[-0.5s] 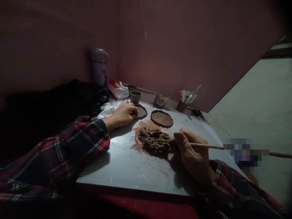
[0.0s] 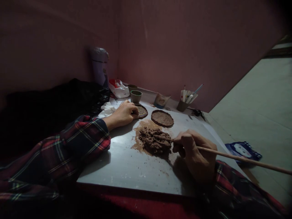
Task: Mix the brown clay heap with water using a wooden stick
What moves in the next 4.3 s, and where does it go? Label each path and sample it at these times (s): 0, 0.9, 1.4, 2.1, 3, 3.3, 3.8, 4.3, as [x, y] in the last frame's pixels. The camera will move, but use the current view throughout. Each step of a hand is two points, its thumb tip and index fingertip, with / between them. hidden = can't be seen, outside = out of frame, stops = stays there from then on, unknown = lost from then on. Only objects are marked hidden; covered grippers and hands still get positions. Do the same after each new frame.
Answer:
long wooden stick: [227, 156] [228, 154] [222, 149] [224, 144] [221, 153] [220, 160] [219, 164] [218, 164]
right hand: [181, 134]/[175, 147] [172, 131]/[174, 145] [190, 128]/[180, 142] [193, 125]/[183, 139] [176, 133]/[174, 149] [172, 138]/[175, 155] [171, 142]/[174, 156] [171, 142]/[173, 156]

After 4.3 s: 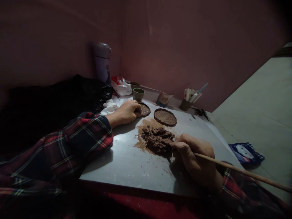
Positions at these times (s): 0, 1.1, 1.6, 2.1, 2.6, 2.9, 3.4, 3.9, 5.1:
long wooden stick: [227, 165] [224, 173] [223, 175] [222, 175] [222, 176] [221, 176] [221, 176] [220, 176] [217, 176]
right hand: [176, 141]/[177, 155] [173, 142]/[182, 159] [171, 143]/[178, 158] [170, 143]/[176, 157] [170, 143]/[177, 158] [170, 143]/[177, 158] [169, 143]/[175, 157] stops

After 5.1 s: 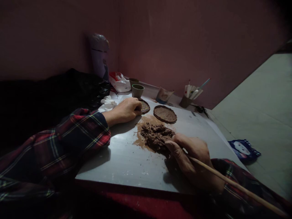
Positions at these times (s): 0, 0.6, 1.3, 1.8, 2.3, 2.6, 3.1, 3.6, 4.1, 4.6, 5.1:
long wooden stick: [222, 176] [220, 178] [218, 178] [216, 178] [212, 177] [211, 177] [210, 177] [208, 176] [222, 148] [222, 155] [228, 144]
right hand: [168, 142]/[176, 157] [168, 143]/[175, 157] [166, 143]/[173, 156] [166, 144]/[172, 156] [165, 145]/[171, 156] [164, 145]/[170, 156] [164, 145]/[170, 157] [165, 144]/[172, 157] [195, 129]/[183, 143] [171, 138]/[172, 155] [178, 126]/[174, 139]

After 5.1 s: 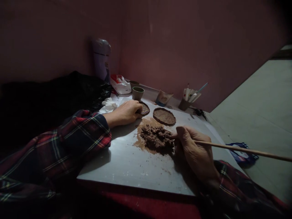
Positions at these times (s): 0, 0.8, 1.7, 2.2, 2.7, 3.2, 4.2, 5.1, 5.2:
long wooden stick: [226, 147] [224, 143] [228, 139] [224, 141] [213, 139] [203, 135] [197, 133] [205, 133] [204, 133]
right hand: [178, 129]/[174, 141] [184, 129]/[177, 144] [195, 119]/[184, 137] [179, 123]/[179, 132] [175, 124]/[180, 132] [176, 124]/[179, 129] [175, 126]/[178, 129] [181, 126]/[184, 125] [179, 128]/[182, 126]

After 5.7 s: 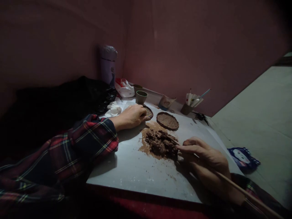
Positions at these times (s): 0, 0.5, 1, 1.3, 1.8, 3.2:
long wooden stick: [214, 152] [221, 167] [215, 187] [223, 182] [212, 198] [209, 194]

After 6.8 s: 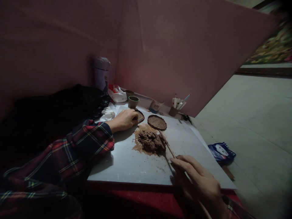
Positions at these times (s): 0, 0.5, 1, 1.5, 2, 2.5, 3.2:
long wooden stick: [180, 166] [172, 172] [192, 168] [180, 126] [187, 130] [176, 116] [166, 124]
left hand: [137, 120]/[135, 122] [137, 121]/[135, 122] [138, 120]/[136, 122] [137, 119]/[135, 122] [132, 105]/[130, 110] [131, 105]/[129, 111] [132, 106]/[130, 113]
right hand: [180, 170]/[172, 163] [175, 179]/[166, 169] [206, 178]/[197, 176] [182, 115]/[175, 125] [187, 118]/[179, 127] [173, 109]/[166, 115] [159, 118]/[156, 123]

